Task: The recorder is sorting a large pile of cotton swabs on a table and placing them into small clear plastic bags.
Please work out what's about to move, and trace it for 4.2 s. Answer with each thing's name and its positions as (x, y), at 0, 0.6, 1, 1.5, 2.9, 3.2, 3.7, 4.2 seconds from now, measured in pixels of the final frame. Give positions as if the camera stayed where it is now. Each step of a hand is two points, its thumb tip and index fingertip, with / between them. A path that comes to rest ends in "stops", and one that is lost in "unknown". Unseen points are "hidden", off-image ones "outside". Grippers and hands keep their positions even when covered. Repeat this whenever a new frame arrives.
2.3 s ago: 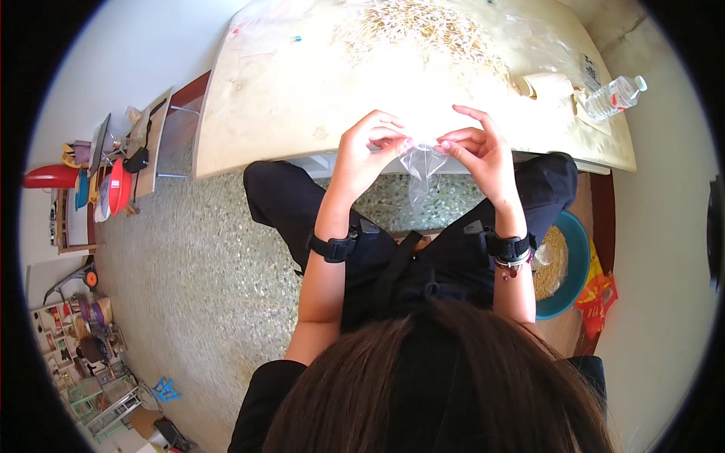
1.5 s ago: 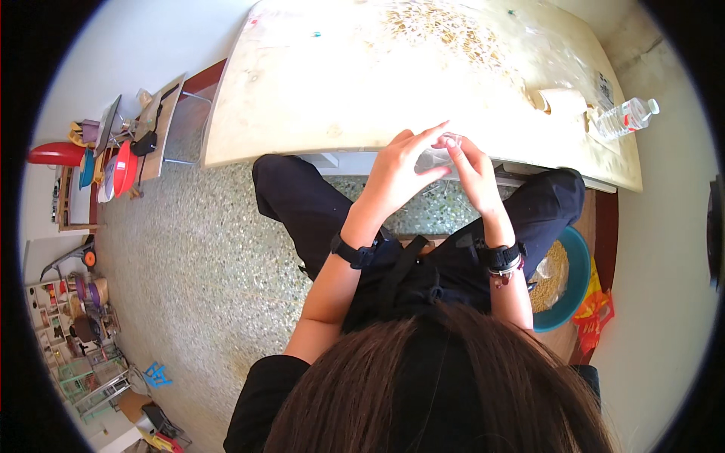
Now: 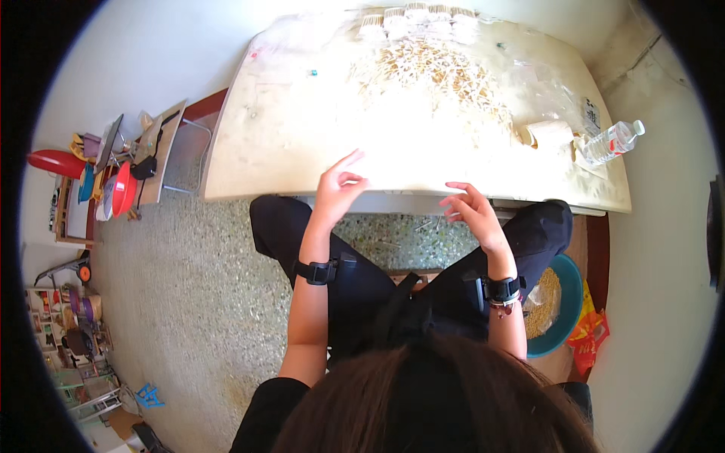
bunch of cotton swabs: hidden hidden hidden (375, 57) (424, 162) (407, 165) (413, 178) (436, 194)
left hand: (366, 182)/(360, 151) (346, 119)/(344, 100) (374, 100)/(369, 90) (380, 65)/(374, 61) (420, 130)/(420, 163) (427, 156)/(423, 173) (433, 165)/(416, 152) (444, 182)/(441, 195)
right hand: (452, 201)/(446, 186) (489, 166)/(486, 159) (483, 162)/(483, 161) (483, 157)/(482, 158) (435, 155)/(420, 152) (420, 162)/(413, 163) (417, 178)/(403, 173) (425, 189)/(409, 185)

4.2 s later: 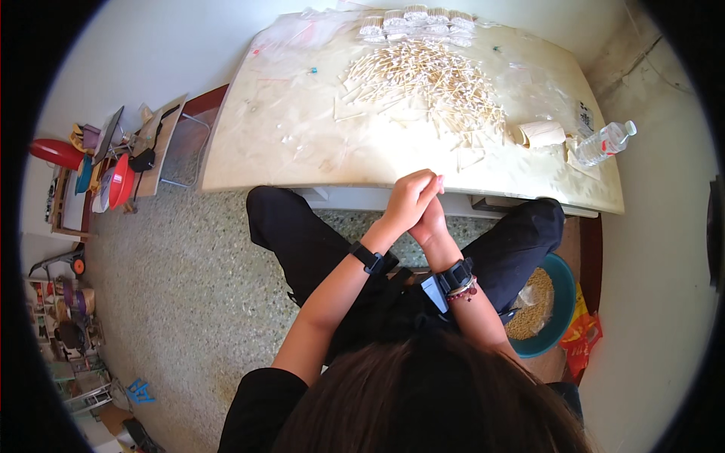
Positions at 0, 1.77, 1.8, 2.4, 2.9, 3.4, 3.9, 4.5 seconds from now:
bunch of cotton swabs: (432, 190) (402, 165) (400, 166) (401, 156) (400, 143) (405, 152) stops
left hand: (439, 177)/(436, 191) (400, 178)/(398, 149) (400, 178)/(398, 149) (400, 168)/(397, 136) (405, 158)/(392, 127) (407, 165)/(400, 135) (407, 173)/(399, 145) (403, 165)/(400, 135)
right hand: (421, 186)/(405, 182) (402, 173)/(405, 151) (401, 174)/(404, 151) (403, 163)/(404, 140) (403, 146)/(400, 130) (410, 154)/(407, 147) (413, 170)/(405, 146) (410, 167)/(407, 138)

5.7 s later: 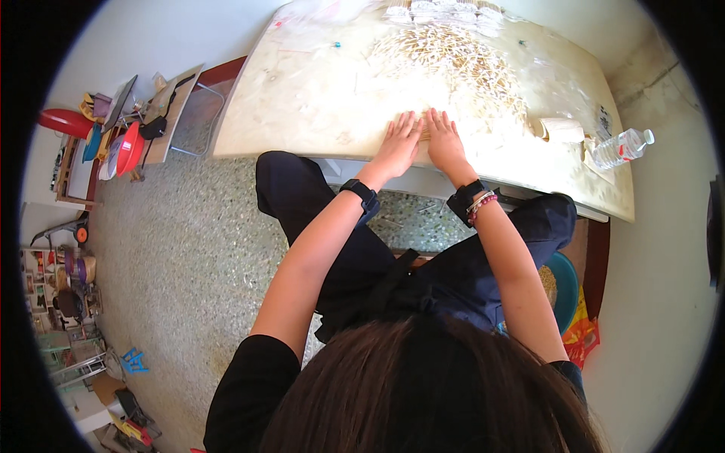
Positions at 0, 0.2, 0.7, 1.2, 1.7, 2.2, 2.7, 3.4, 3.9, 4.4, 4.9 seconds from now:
left hand: (415, 145)/(421, 120) (414, 138)/(421, 116) (424, 143)/(419, 115) (426, 140)/(419, 113) (426, 157)/(419, 127) (429, 147)/(419, 118) unknown
right hand: (432, 138)/(428, 112) (437, 140)/(427, 117) (430, 152)/(429, 126) (432, 147)/(430, 121) (431, 157)/(429, 130) (433, 145)/(429, 118) (438, 141)/(430, 113) (440, 154)/(429, 127) (441, 141)/(431, 118) (444, 156)/(435, 129) (426, 152)/(432, 125)

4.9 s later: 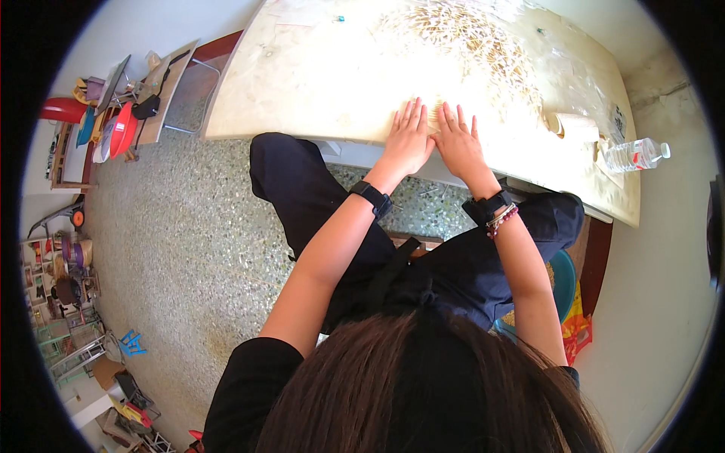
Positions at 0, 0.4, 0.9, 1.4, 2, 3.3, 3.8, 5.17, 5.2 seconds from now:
left hand: (432, 139)/(422, 106) (425, 129)/(424, 101) (424, 128)/(423, 103) (431, 136)/(423, 107) (403, 91)/(397, 78) (431, 119)/(423, 96) (430, 120)/(424, 93) (437, 145)/(429, 116) (437, 144)/(428, 115)
right hand: (433, 136)/(441, 109) (441, 136)/(444, 108) (436, 137)/(441, 111) (438, 138)/(441, 113) (464, 103)/(466, 90) (444, 118)/(443, 98) (440, 125)/(447, 101) (445, 141)/(442, 121) (445, 141)/(441, 121)

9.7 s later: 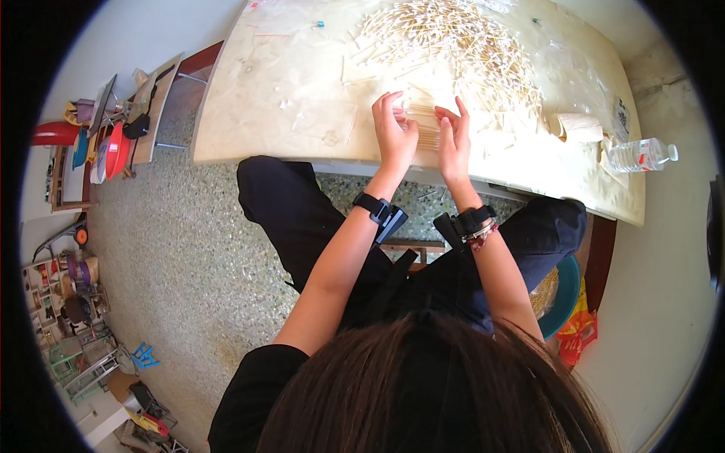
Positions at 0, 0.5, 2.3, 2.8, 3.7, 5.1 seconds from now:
bunch of cotton swabs: (425, 126) (423, 126) (423, 130) (422, 132) (421, 141) (422, 145)
left hand: (408, 119)/(401, 94) (406, 123)/(399, 108) (405, 138)/(400, 115) (392, 120)/(395, 105) (411, 149)/(420, 128) (413, 151)/(423, 143)
right hand: (445, 119)/(457, 98) (444, 122)/(453, 103) (436, 146)/(446, 117) (450, 126)/(454, 109) (430, 152)/(430, 116) (432, 150)/(432, 141)

